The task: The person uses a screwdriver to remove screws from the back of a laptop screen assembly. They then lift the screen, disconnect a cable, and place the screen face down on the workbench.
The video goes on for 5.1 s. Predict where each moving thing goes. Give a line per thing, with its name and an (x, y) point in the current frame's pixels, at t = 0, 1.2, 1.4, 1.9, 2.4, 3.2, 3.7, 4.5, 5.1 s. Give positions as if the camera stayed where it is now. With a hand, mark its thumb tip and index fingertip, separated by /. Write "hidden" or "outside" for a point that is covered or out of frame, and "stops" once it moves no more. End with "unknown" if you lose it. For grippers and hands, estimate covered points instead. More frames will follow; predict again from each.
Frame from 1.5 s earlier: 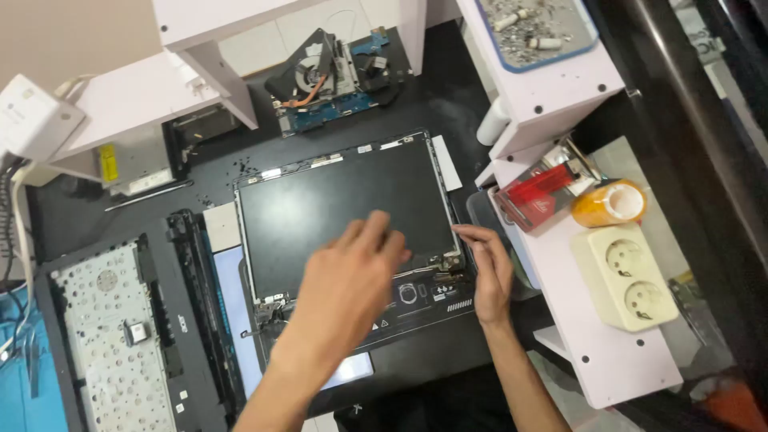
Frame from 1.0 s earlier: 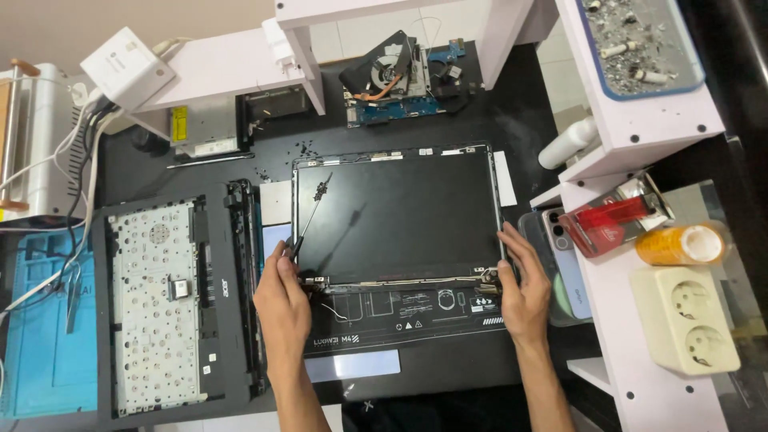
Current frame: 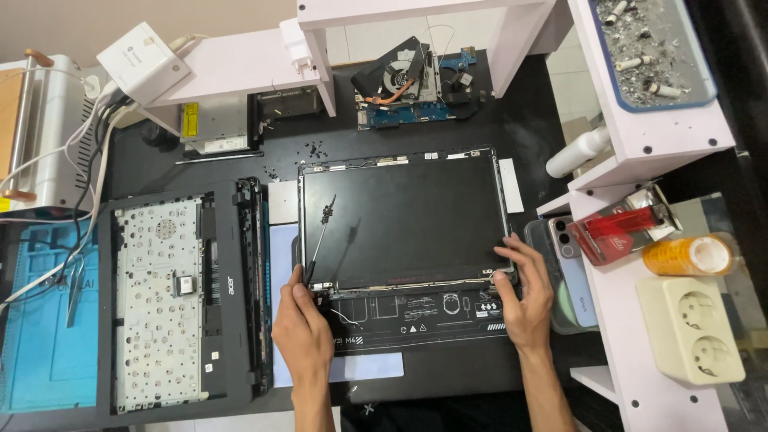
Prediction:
precision screwdriver with dark blue handle: (314, 258) (287, 229) (318, 243) (329, 246) (325, 252) (315, 251) (308, 255) (279, 293) (286, 290)
left hand: (298, 287)/(299, 269) (266, 252)/(267, 251) (291, 259)/(295, 261) (300, 258)/(303, 258) (295, 262)/(297, 262) (287, 258)/(286, 256) (284, 259)/(277, 258) (262, 298)/(248, 302) (276, 293)/(262, 299)
right hand: (497, 271)/(498, 250) (485, 271)/(494, 252) (415, 239)/(418, 209) (389, 221)/(382, 208) (388, 222)/(382, 214) (383, 227)/(376, 222) (376, 241)/(367, 233) (350, 274)/(342, 253) (350, 273)/(342, 255)

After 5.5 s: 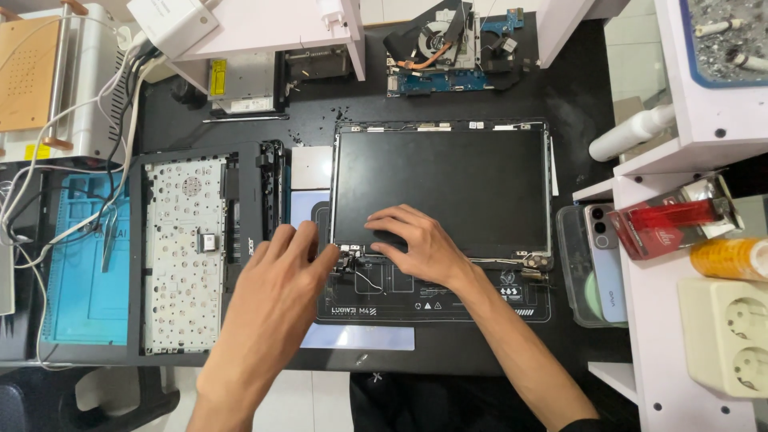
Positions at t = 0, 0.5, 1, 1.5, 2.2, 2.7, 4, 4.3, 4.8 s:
precision screwdriver with dark blue handle: hidden hidden hidden hidden hidden hidden (313, 252) (283, 142) (292, 144)
left hand: (307, 278)/(324, 258) (335, 270)/(341, 241) (325, 255)/(333, 236) (314, 278)/(324, 252) (310, 278)/(312, 263) (310, 276)/(308, 268) (311, 256)/(302, 251) (272, 152)/(265, 161) (281, 153)/(274, 160)

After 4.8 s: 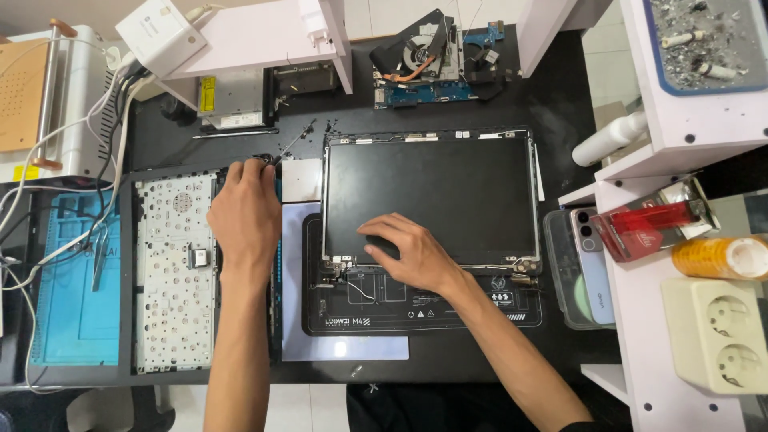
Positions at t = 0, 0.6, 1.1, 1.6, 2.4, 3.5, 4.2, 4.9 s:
precision screwdriver with dark blue handle: (278, 158) (312, 246) (301, 242) (314, 252) (315, 256) (312, 258) stops
left hand: (268, 167)/(262, 174) (289, 250)/(290, 244) (278, 250)/(277, 249) (292, 259)/(291, 257) (294, 264)/(292, 260) (292, 266)/(289, 261) (293, 265)/(292, 261) (287, 269)/(286, 264)
right hand: (368, 249)/(361, 232) (384, 227)/(376, 206) (381, 228)/(376, 208) (379, 228)/(375, 218) (383, 231)/(374, 220) stops

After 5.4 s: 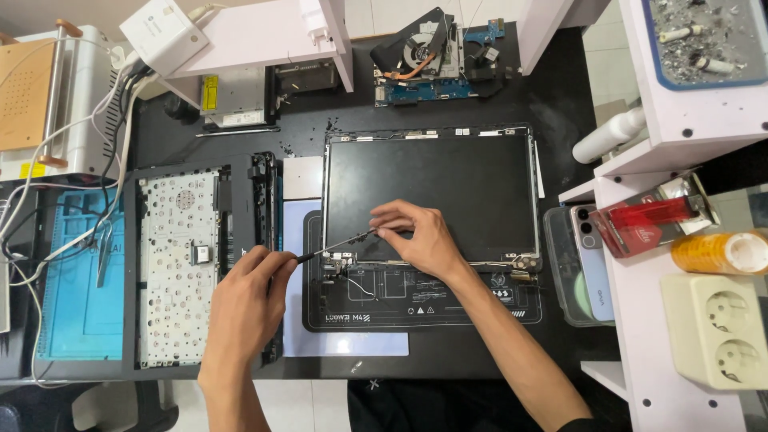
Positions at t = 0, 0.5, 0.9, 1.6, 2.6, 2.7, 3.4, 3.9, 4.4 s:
precision screwdriver with dark blue handle: (312, 256) (312, 257) (312, 256) (282, 274) (295, 270) (297, 269) (305, 268) (310, 270) (318, 270)
left hand: (291, 262)/(289, 257) (291, 262)/(290, 258) (292, 263)/(291, 257) (266, 284)/(267, 271) (284, 279)/(278, 275) (288, 278)/(281, 271) (280, 290)/(296, 267) (307, 277)/(275, 273) (314, 278)/(284, 263)
right hand: (381, 230)/(373, 214) (381, 231)/(374, 213) (380, 232)/(373, 215) (369, 250)/(356, 228) stops

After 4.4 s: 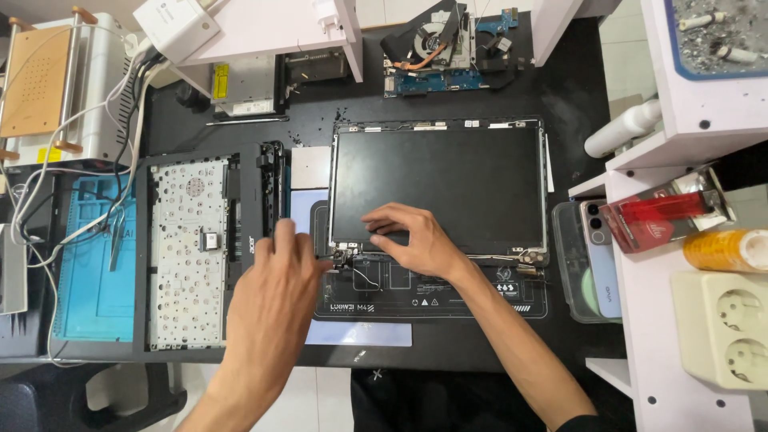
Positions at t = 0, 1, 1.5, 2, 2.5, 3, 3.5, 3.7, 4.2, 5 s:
precision screwdriver with dark blue handle: (324, 258) (325, 253) (297, 178) (302, 122) (282, 113) (273, 119) (294, 131) (296, 131) (300, 142) (339, 159)
laptop screen assembly: (437, 190) (437, 190) (439, 191) (433, 202) (434, 210) (439, 214) stops
left hand: (320, 266)/(291, 250) (296, 269)/(299, 256) (291, 198)/(303, 205) (297, 142)/(317, 157) (280, 135)/(298, 147) (265, 139)/(260, 140) (279, 140)/(277, 139) (280, 139)/(280, 139) (264, 141)/(274, 144) (298, 144)/(311, 153)
right hand: (375, 239)/(363, 220) (377, 236)/(365, 220) (394, 217)/(398, 172) (387, 229)/(389, 182) (386, 236)/(388, 188) (386, 239)/(385, 193) (384, 198)/(383, 177) (386, 197)/(386, 179) (399, 183)/(404, 162) (418, 169)/(413, 159)

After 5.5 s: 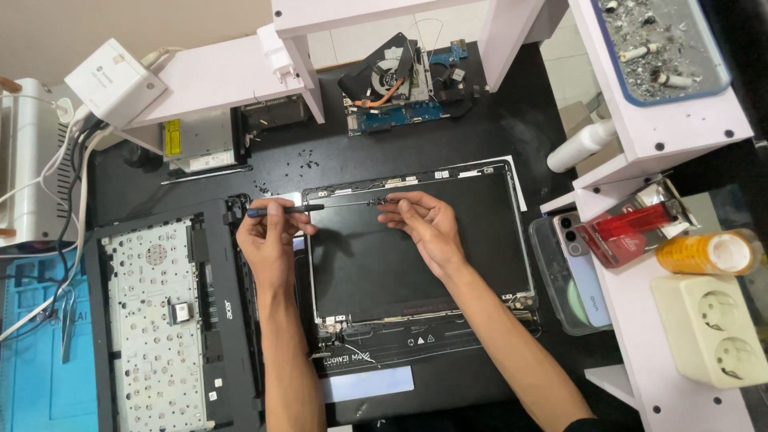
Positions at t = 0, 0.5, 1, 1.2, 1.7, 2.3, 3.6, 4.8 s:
precision screwdriver with dark blue handle: (318, 208) (325, 208) (331, 211) (332, 214) (311, 233) (276, 354) (272, 320) (290, 280)
laptop screen assembly: (415, 246) (415, 246) (415, 246) (415, 246) (415, 246) (415, 246) (422, 227) (420, 202)
left hand: (274, 205)/(288, 206) (283, 206)/(296, 207) (293, 210)/(302, 210) (294, 214)/(303, 211) (271, 230)/(280, 229) (268, 354)/(263, 350) (247, 337)/(245, 327) (263, 290)/(265, 283)
right hand: (402, 205)/(389, 198) (407, 200)/(396, 199) (416, 199)/(400, 197) (416, 199)/(402, 197) (396, 217)/(384, 206) (339, 336)/(324, 317) (379, 315)/(343, 290) (350, 257)/(341, 250)

